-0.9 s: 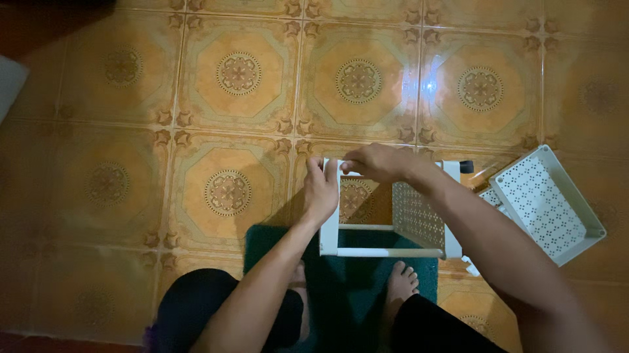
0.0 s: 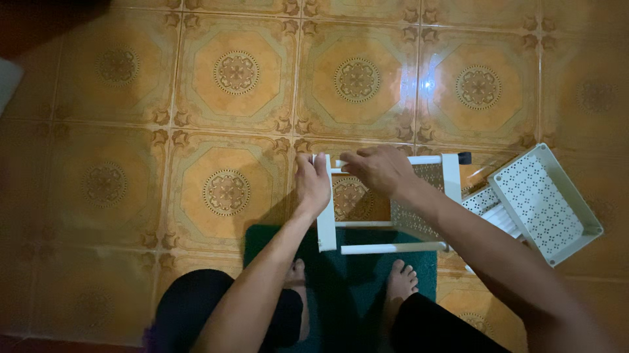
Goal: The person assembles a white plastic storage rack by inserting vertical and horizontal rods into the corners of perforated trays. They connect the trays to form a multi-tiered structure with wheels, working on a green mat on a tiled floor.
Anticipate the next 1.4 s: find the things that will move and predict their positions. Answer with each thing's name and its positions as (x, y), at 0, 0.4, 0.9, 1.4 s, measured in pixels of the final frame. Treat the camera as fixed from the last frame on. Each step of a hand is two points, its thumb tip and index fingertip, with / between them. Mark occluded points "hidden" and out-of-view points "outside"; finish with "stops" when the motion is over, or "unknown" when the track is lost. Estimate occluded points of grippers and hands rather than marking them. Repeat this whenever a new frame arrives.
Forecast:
white plastic storage rack with wheels: (389, 203) (388, 202) (376, 176) (387, 148)
left hand: (320, 154)/(314, 160) (324, 153)/(315, 157) (310, 145)/(297, 138) (322, 181)/(314, 165)
right hand: (344, 171)/(343, 157) (344, 168)/(344, 151) (356, 234)/(351, 203) (395, 187)/(391, 168)

